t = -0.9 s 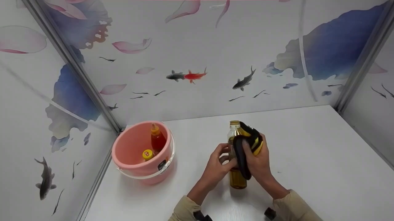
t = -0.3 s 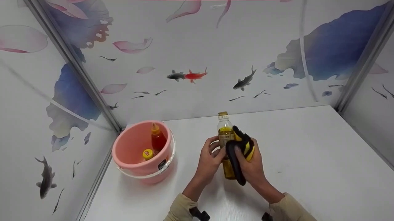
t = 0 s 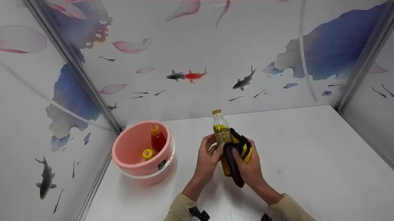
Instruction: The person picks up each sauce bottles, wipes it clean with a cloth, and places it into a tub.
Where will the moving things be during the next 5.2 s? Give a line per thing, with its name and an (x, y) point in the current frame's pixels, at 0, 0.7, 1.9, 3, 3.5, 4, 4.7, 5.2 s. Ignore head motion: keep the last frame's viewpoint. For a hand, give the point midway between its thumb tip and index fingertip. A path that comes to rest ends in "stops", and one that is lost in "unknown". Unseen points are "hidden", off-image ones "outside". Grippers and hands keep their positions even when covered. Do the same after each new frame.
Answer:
clear oil bottle with gold cap: (223, 144) (231, 153) (219, 141) (151, 124) (147, 128) (155, 136) (157, 139) (157, 139)
black and yellow cloth: (237, 154) (243, 152) (234, 156) (247, 157) (251, 157) stops
left hand: (224, 140) (235, 148) (220, 136) (153, 124) (150, 125) (160, 131) stops
right hand: (237, 145) (243, 141) (234, 146) (248, 147) (251, 147) stops

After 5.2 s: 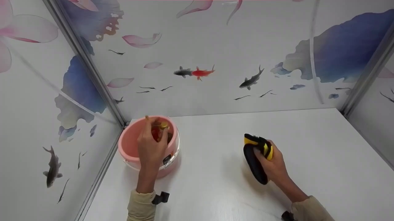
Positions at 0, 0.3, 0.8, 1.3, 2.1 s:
black and yellow cloth: (257, 156) (259, 155) (263, 155) (272, 162) (274, 165)
left hand: (166, 124) (170, 123) (191, 128) (204, 136) (214, 144)
right hand: (257, 146) (260, 145) (264, 144) (269, 150) (259, 149)

